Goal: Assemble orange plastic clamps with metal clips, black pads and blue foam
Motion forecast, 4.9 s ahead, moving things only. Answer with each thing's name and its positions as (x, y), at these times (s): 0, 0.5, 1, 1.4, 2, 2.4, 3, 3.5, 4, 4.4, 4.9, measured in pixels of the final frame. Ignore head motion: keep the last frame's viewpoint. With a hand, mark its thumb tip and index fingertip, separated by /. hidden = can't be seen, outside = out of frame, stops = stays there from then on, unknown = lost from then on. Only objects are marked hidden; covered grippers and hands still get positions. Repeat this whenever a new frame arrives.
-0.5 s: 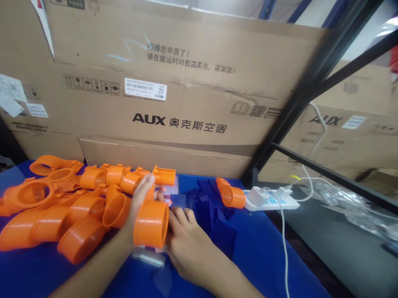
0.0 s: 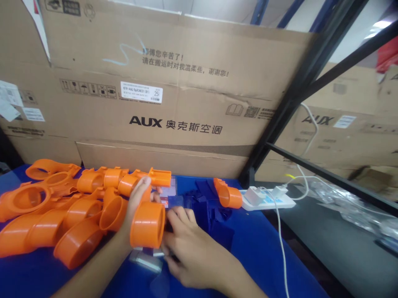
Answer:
orange plastic ring clamp: (154, 218) (159, 222) (165, 227) (159, 225) (165, 222) (163, 221) hidden hidden (145, 212) (159, 219) (171, 233)
silver metal clip: hidden (192, 186) (194, 185) (193, 185) (183, 180) (181, 180) hidden hidden (157, 168) (168, 176) hidden
black pad: hidden hidden hidden hidden hidden hidden hidden hidden hidden (191, 180) (179, 189)
right hand: (171, 248)/(171, 249) (196, 187)/(195, 187) (196, 185)/(193, 192) (194, 186)/(193, 194) (195, 186)/(193, 180) (195, 188)/(190, 181) (189, 193)/(182, 186) (159, 233)/(160, 220) (169, 223)/(169, 217) (199, 189)/(198, 178) (189, 195)/(186, 188)

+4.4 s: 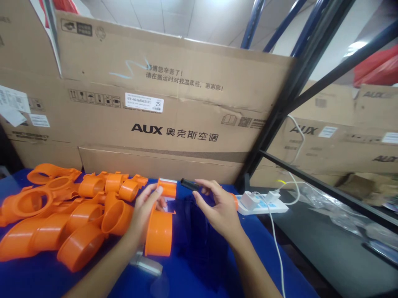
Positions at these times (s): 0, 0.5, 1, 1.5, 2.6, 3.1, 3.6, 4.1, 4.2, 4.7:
orange plastic ring clamp: (160, 222) (171, 236) (167, 239) (165, 239) (170, 240) (170, 238) (169, 237) (169, 239) (169, 236) (171, 254)
black pad: (190, 185) (178, 193) (173, 195) (173, 196) (173, 196) (170, 194) (170, 193) (167, 192) (166, 191) (177, 200)
blue foam piece: hidden hidden hidden hidden (195, 188) (186, 196) (181, 200) (181, 201) (181, 199) (186, 208)
left hand: (161, 187)/(162, 194) (172, 197)/(173, 193) (174, 197)/(173, 196) (174, 198)/(172, 199) (179, 201)/(176, 199) (175, 199)/(174, 197) (174, 199)/(172, 197) (173, 197)/(171, 197) (172, 198)/(170, 197) (182, 208)/(174, 189)
right hand: (197, 193)/(196, 182) (188, 199)/(184, 192) (186, 205)/(180, 190) (199, 190)/(197, 187) (200, 184)/(200, 184) (189, 196)/(188, 197) (181, 201)/(189, 205) (183, 203)/(184, 199) (183, 202)/(181, 198) (190, 195)/(180, 184)

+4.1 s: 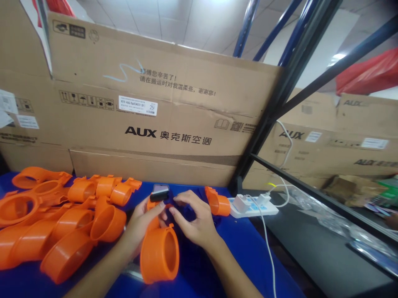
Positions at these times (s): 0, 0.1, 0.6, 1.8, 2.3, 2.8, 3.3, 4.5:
orange plastic ring clamp: (160, 244) (160, 241) (162, 259) (179, 214) (141, 188) (142, 193) stops
orange plastic ring clamp: (124, 192) (124, 192) (124, 192) (124, 192) (123, 192) (122, 192) (121, 192) (162, 213)
black pad: (159, 195) (159, 195) (169, 204) hidden hidden hidden hidden hidden
blue foam piece: (173, 205) (173, 203) (178, 212) (198, 187) (155, 179) (151, 184) stops
left hand: (165, 201)/(163, 201) (165, 202)/(162, 201) (174, 212)/(167, 193) (177, 220)/(175, 197) (150, 183)/(144, 178) (157, 192)/(142, 189) (133, 186)/(125, 183) (164, 189)/(168, 196)
right hand: (175, 207)/(176, 203) (175, 206)/(173, 202) (182, 199)/(173, 188) (204, 183)/(201, 181) (209, 183)/(200, 179) (204, 185)/(194, 185) (206, 185)/(195, 185) unknown

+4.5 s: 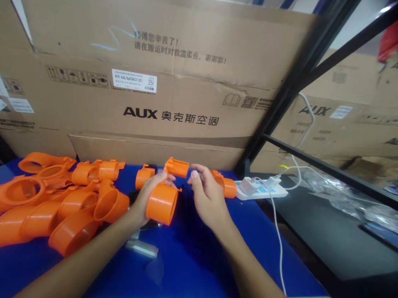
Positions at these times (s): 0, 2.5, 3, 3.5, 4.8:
orange plastic ring clamp: (165, 195) (153, 190) (151, 190) (150, 190) (147, 187)
silver metal clip: hidden hidden hidden (157, 222) (175, 205)
left hand: (166, 172)/(171, 179) (151, 168)/(156, 173) unknown

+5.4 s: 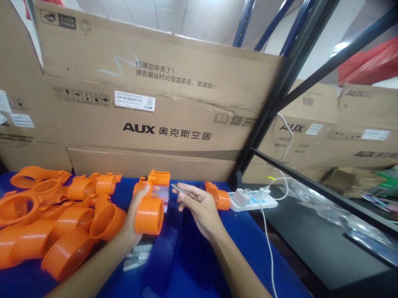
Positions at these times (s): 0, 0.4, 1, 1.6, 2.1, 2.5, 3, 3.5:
orange plastic ring clamp: (151, 207) (156, 212) (158, 218) (161, 224) (162, 224) (156, 225) (161, 222) (159, 225)
silver metal clip: (181, 190) (187, 182) (184, 183) (183, 184) (183, 184) (182, 186) (176, 182) (167, 182)
left hand: (149, 185)/(153, 190) (155, 188)/(158, 192) (158, 192)/(156, 200) (159, 193)/(160, 196) (159, 192)/(158, 193) (158, 192)/(156, 205) (158, 191)/(158, 192) (159, 191)/(158, 210)
right hand: (180, 192)/(178, 184) (193, 182)/(189, 186) (190, 184)/(187, 186) (189, 184)/(186, 187) (189, 184)/(186, 188) (188, 187)/(184, 191) (189, 187)/(184, 181) (178, 196)/(175, 185)

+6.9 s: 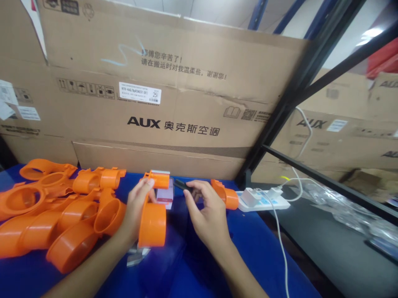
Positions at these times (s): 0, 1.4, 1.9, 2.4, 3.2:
orange plastic ring clamp: (153, 214) (161, 230) (160, 228) (163, 232) (166, 231)
black pad: (182, 185) (162, 186) (160, 185) (164, 188) (164, 188)
blue foam piece: hidden (201, 192) (198, 192) (192, 193) (182, 191)
left hand: (153, 181)/(152, 198) (167, 190)/(161, 204) (167, 188)/(162, 199) (169, 194)/(165, 200) (170, 194)/(169, 195)
right hand: (188, 191)/(187, 186) (210, 201)/(202, 193) (210, 204)/(201, 201) (199, 190)/(197, 189) (182, 195)/(185, 184)

